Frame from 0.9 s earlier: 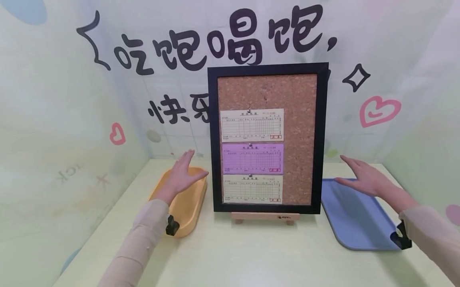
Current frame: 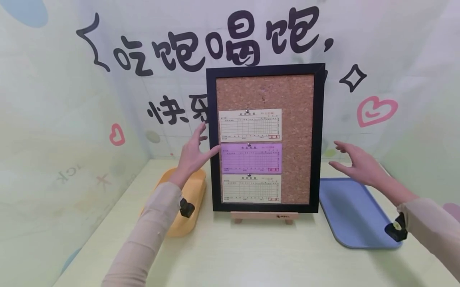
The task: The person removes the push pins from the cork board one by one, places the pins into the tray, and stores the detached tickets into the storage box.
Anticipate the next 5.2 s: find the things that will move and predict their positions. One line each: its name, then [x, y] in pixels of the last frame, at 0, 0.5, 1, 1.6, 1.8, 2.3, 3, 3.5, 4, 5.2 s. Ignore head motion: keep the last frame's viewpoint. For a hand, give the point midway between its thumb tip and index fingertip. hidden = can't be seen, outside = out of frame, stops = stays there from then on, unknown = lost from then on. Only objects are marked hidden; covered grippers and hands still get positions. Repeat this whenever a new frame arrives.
left hand: [207, 134] [211, 126] stops
right hand: [325, 153] [319, 142] [296, 130] [265, 116] [258, 114] [246, 111] [243, 111] stops

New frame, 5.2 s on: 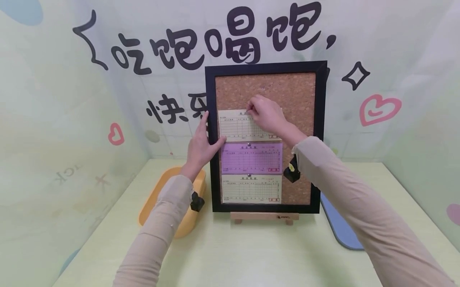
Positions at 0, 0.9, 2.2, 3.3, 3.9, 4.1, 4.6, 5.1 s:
cream paper ticket: [249, 126] [249, 126] [250, 125] [250, 125] [248, 122] [241, 119] [212, 118] [183, 146]
small metal push pin: [248, 110] [266, 119] [267, 123] [266, 124] [270, 126] [275, 128] [293, 140] [316, 153]
left hand: [210, 124] [210, 124] [213, 116] [217, 115] [214, 113] [206, 112] [174, 120] [147, 148]
right hand: [243, 111] [260, 121] [261, 125] [260, 126] [264, 127] [268, 130] [286, 140] [310, 154]

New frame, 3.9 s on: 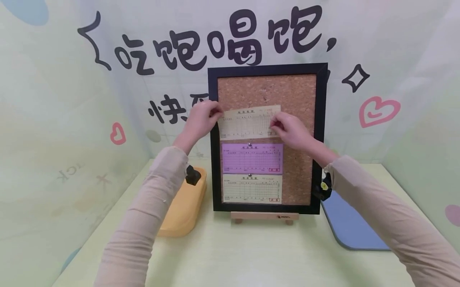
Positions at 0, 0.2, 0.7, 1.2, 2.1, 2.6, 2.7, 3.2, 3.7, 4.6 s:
cream paper ticket: [249, 123] [243, 119] [214, 118] [185, 145] [173, 171] [180, 188] [182, 189] [185, 193] [187, 199] [187, 200]
small metal push pin: [271, 127] [276, 129] [293, 140] [317, 153] [344, 180] [345, 192] [345, 192] [345, 196] [346, 208] [345, 215]
left hand: [216, 113] [208, 112] [177, 120] [150, 147] [143, 184] [153, 198] [155, 199] [163, 204] [166, 208] [165, 211]
right hand: [265, 128] [269, 131] [287, 141] [310, 154] [337, 181] [339, 192] [338, 192] [339, 196] [339, 208] [338, 215]

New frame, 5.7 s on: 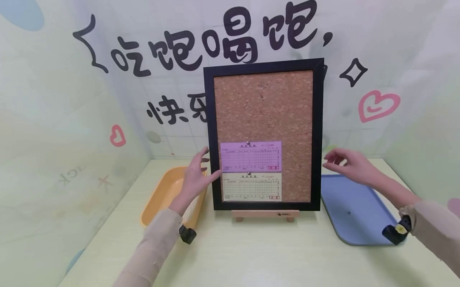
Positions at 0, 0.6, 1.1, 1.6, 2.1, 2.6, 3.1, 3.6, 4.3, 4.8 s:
small metal push pin: [249, 143] [249, 143] [249, 143] [249, 143] [249, 143] [249, 142] [247, 143] [247, 143] [256, 149] [262, 153]
left hand: [208, 158] [212, 152] [216, 152] [216, 152] [216, 153] [216, 152] [215, 152] [215, 152] [214, 152] [210, 148]
right hand: [317, 164] [277, 152] [253, 148] [244, 145] [244, 144] [243, 143] [242, 143] [242, 143] [249, 151] [255, 156]

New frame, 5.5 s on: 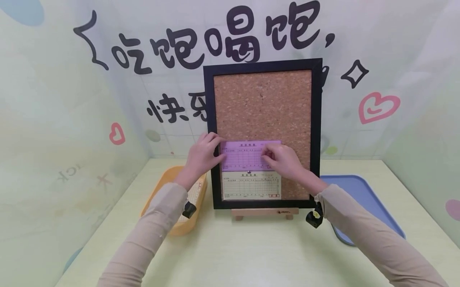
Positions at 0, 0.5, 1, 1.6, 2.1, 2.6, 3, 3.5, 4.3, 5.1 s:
purple paper ticket: [251, 156] [251, 157] [251, 156] [251, 156] [251, 156] [251, 156] [251, 156] [251, 156] [237, 149] [190, 170]
small metal push pin: [262, 155] [262, 155] [262, 155] [262, 156] [262, 155] [262, 155] [261, 154] [261, 155] [286, 167] [327, 186]
left hand: [219, 148] [218, 148] [219, 149] [221, 146] [221, 147] [220, 147] [220, 145] [221, 145] [202, 147] [157, 178]
right hand: [256, 156] [256, 157] [256, 158] [256, 158] [256, 158] [256, 158] [255, 157] [255, 158] [280, 169] [319, 188]

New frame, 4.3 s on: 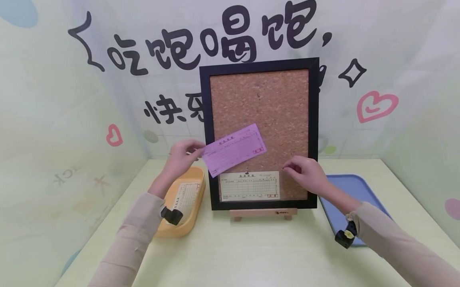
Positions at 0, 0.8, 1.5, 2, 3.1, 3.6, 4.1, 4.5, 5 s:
purple paper ticket: [234, 150] [187, 171] [173, 189] [178, 198] [184, 203] stops
small metal push pin: [283, 167] [325, 186] [336, 198] [341, 208] [340, 218] [342, 218] [344, 220] [344, 220] hidden
left hand: [199, 148] [154, 179] [145, 197] [154, 205] [161, 214] [170, 197] [203, 185] [210, 183] [211, 179]
right hand: [277, 169] [318, 188] [330, 199] [334, 209] [334, 219] [331, 208] [305, 189] [288, 187] [264, 178]

